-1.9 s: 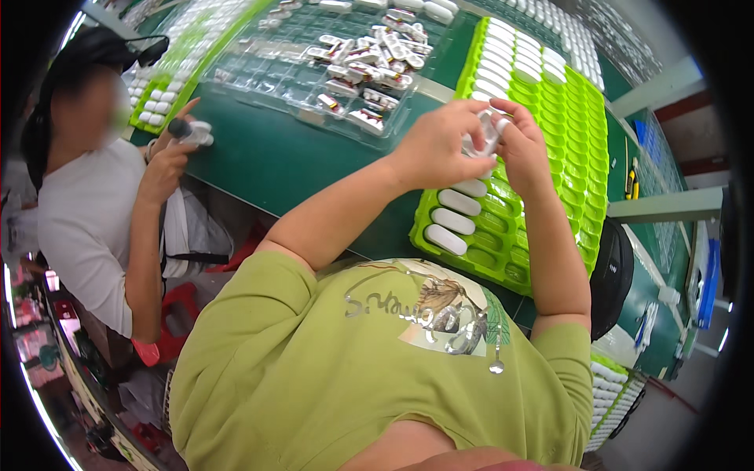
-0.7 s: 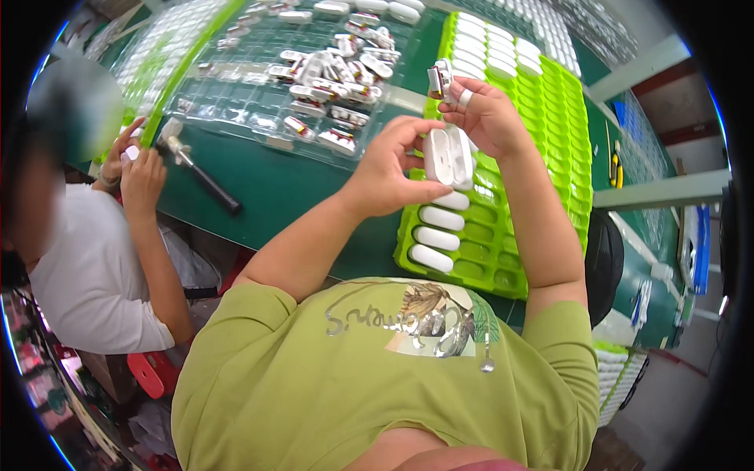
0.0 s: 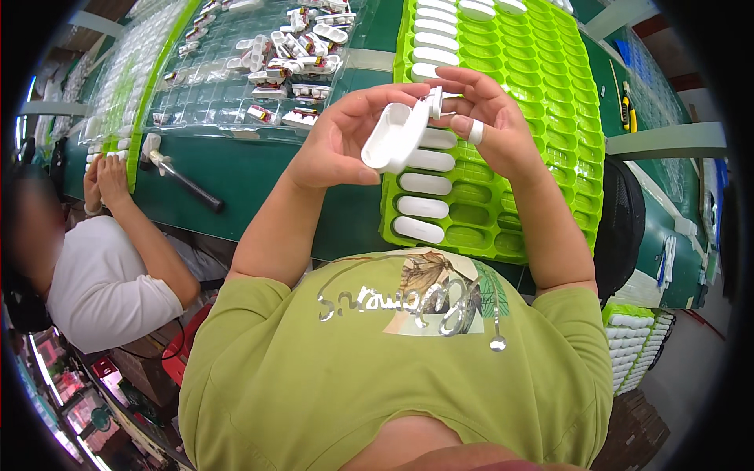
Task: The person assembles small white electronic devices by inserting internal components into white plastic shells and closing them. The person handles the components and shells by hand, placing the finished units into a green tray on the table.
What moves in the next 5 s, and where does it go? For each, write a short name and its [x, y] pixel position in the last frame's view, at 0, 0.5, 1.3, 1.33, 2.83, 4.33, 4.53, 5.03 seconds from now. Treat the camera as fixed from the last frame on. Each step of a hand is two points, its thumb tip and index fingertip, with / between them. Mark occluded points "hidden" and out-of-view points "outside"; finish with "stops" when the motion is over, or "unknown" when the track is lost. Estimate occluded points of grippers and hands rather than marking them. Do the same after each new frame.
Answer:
white hinged earbud case shell: [395, 137] [418, 143] [420, 142] [420, 142] [425, 148] [663, 46] outside [516, 41]
white insert with battery and circuit: [435, 102] [460, 92] [434, 141] [434, 141] [445, 146] hidden hidden [520, 37]
left hand: [376, 178]/[414, 93] [408, 176]/[424, 106] [424, 175]/[424, 110] [424, 176]/[424, 111] [428, 187]/[420, 114] unknown
right hand: [450, 119]/[437, 78] [462, 124]/[459, 64] [446, 167]/[437, 110] [447, 168]/[438, 110] [435, 177]/[424, 118] unknown

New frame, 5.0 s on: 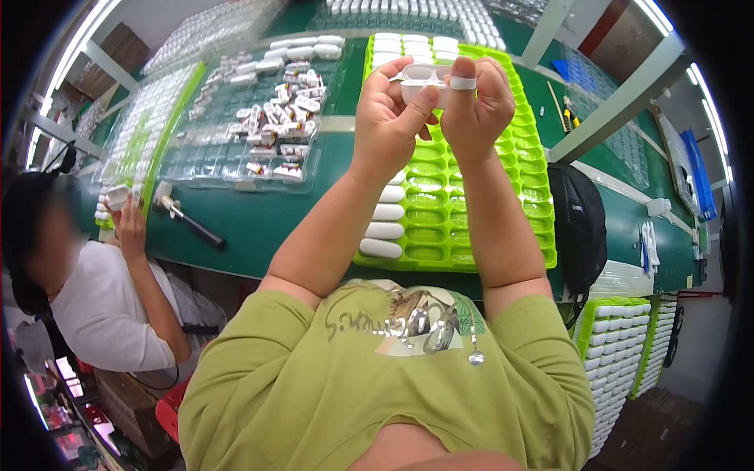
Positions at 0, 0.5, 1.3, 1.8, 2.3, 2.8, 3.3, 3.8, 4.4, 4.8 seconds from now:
white hinged earbud case shell: [424, 86] [402, 157] [410, 181] [406, 176] [409, 188] [429, 80] [420, 79] stops
white insert with battery and circuit: [422, 82] [398, 166] [408, 188] [403, 184] [408, 188] hidden hidden hidden hidden hidden
white insert with battery and circuit: hidden hidden hidden hidden hidden hidden hidden hidden [344, 118] [374, 152]
left hand: [433, 91]/[412, 67] [401, 181]/[378, 124] [396, 185]/[382, 146] [395, 183]/[387, 148] [401, 197]/[392, 150] [390, 182]/[380, 152] [396, 187]/[398, 168] [330, 106]/[333, 98] [327, 114]/[325, 109] [351, 142]/[360, 142]
right hand: [464, 57]/[468, 90] [423, 165]/[417, 149] [423, 190]/[415, 176] [417, 178]/[413, 180] [420, 173]/[409, 170] [429, 89]/[434, 80] [428, 105]/[432, 93] [420, 143]/[430, 149] [395, 140]/[395, 139] [380, 149]/[375, 134]

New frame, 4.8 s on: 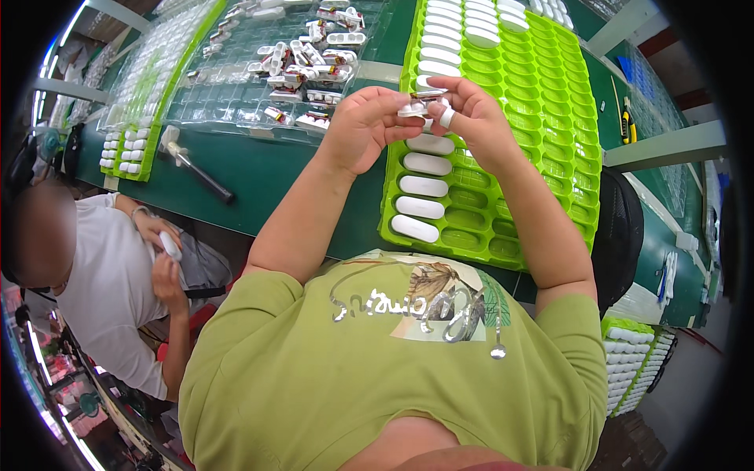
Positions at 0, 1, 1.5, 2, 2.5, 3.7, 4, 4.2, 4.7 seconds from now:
white insert with battery and circuit: [421, 111] [450, 90] [443, 96] [444, 92] [439, 94] [426, 139] [431, 139] stops
white hinged earbud case shell: [270, 13] [270, 13] outside [342, 40] [395, 103] [412, 120] [418, 119] stops
left hand: [395, 95]/[405, 97] [385, 33]/[389, 36] [293, 9]/[295, 2] [337, 23]/[350, 29] [396, 125]/[406, 98] [420, 174]/[418, 110] stops
right hand: [429, 108]/[424, 89] [439, 110]/[453, 70] [441, 112]/[445, 79] [439, 106]/[445, 75] [437, 113]/[441, 73] [433, 163]/[427, 111] [430, 171]/[429, 112] stops

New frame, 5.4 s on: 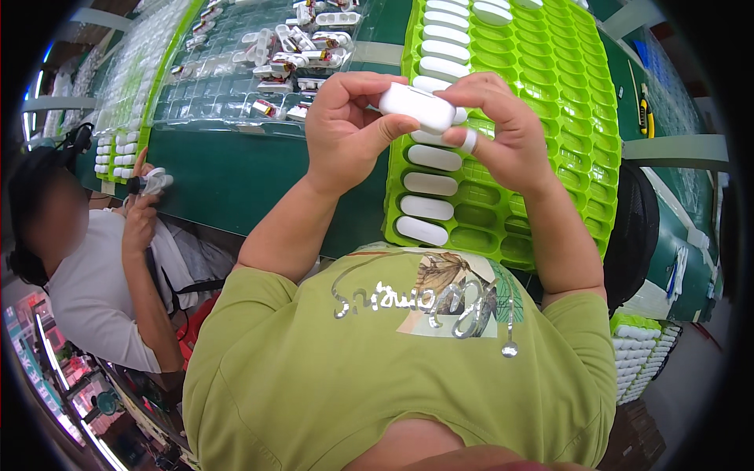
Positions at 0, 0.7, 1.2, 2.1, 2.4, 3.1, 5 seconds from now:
white insert with battery and circuit: hidden hidden hidden [506, 42] [481, 80] hidden hidden
white hinged earbud case shell: [417, 107] [633, 19] outside [502, 43] [480, 62] [538, 92] [496, 255]

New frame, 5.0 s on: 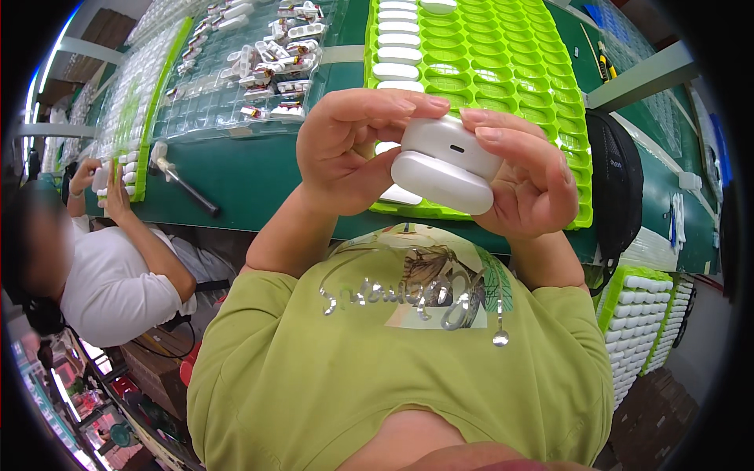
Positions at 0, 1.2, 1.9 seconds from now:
white hinged earbud case shell: [447, 164] [442, 144] [426, 128]
left hand: [412, 154]/[404, 112] [409, 158]/[391, 106] [402, 145]/[379, 96]
right hand: [444, 174]/[556, 156] [436, 156]/[513, 70] [420, 154]/[460, 81]

